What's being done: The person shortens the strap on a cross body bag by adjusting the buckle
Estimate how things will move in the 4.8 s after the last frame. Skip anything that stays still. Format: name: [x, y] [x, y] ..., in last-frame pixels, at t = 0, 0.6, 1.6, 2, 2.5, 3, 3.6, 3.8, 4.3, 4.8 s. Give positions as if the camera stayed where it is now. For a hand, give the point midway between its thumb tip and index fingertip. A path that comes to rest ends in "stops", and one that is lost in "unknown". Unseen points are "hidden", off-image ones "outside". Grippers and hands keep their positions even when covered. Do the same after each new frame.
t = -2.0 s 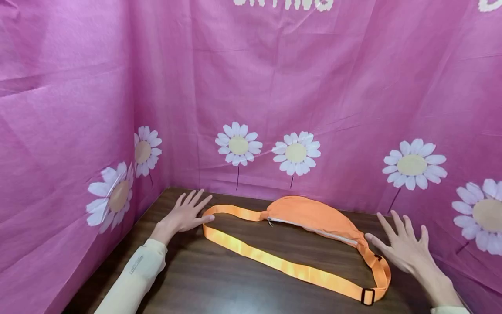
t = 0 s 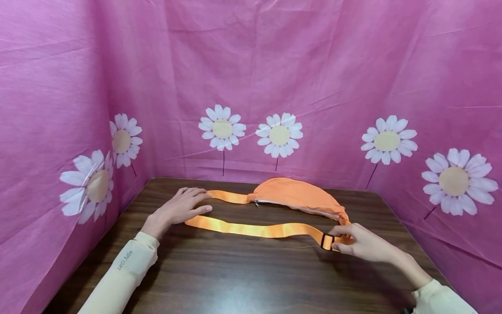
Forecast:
orange cross body bag with strap: [298, 198] [288, 195] stops
left hand: [215, 204] [240, 205] [290, 213] stops
right hand: [338, 248] [312, 215] [295, 212] [295, 212] [295, 215] [295, 217] [294, 218] [296, 217] [300, 213] [299, 214]

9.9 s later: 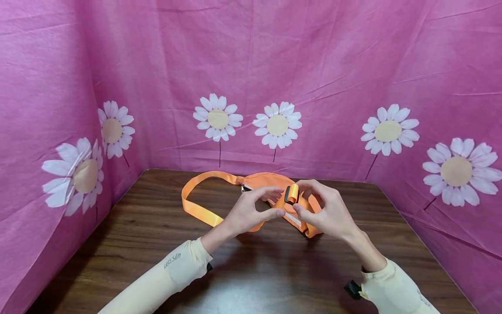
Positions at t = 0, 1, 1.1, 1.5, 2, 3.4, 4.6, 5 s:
orange cross body bag with strap: [282, 187] [281, 187] [281, 187] [281, 188] [282, 188] [282, 189] [283, 195] [287, 196]
left hand: [289, 202] [288, 202] [289, 202] [291, 206] [290, 206] [288, 203] [278, 192] [272, 188]
right hand: [300, 200] [295, 202] [297, 202] [303, 199] [300, 200] [292, 204] [312, 199] [319, 196]

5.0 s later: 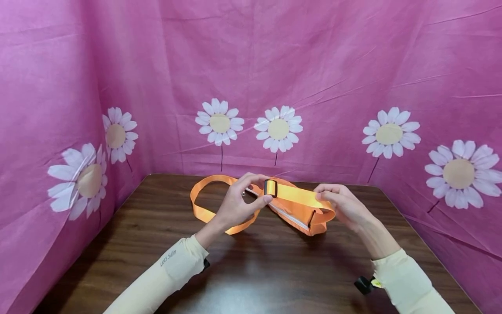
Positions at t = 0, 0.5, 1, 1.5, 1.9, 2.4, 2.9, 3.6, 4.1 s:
left hand: [274, 191] [274, 191] [279, 197] [283, 202] stops
right hand: [321, 199] [310, 204] [288, 205] [290, 205] [296, 203] [297, 202] [295, 202] [292, 206] [298, 200]

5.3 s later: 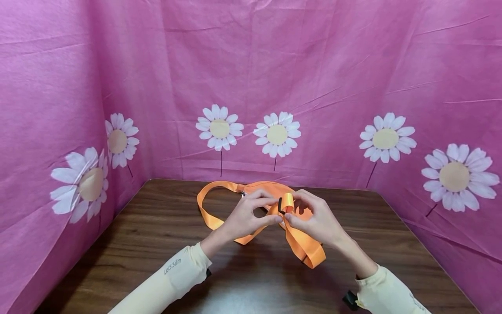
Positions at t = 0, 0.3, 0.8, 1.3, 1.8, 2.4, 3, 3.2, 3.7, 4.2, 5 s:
left hand: [286, 213] [287, 212] [290, 215] [289, 215] [290, 215] [286, 208] [280, 200] [280, 200] [285, 207] [277, 196] [265, 184]
right hand: [291, 211] [292, 212] [299, 204] [298, 204] [298, 205] [294, 208] [291, 212] [289, 215] [289, 213] [295, 210] [300, 218]

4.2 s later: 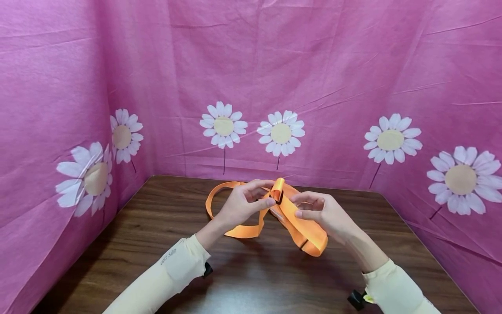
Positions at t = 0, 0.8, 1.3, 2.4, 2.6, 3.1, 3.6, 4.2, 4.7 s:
left hand: [281, 195] [269, 183] [280, 195] [279, 201] [280, 202] [282, 203] [280, 200] [278, 208] [277, 208]
right hand: [299, 209] [303, 218] [291, 205] [294, 207] [294, 207] [289, 212] [286, 216] [293, 208] [291, 212]

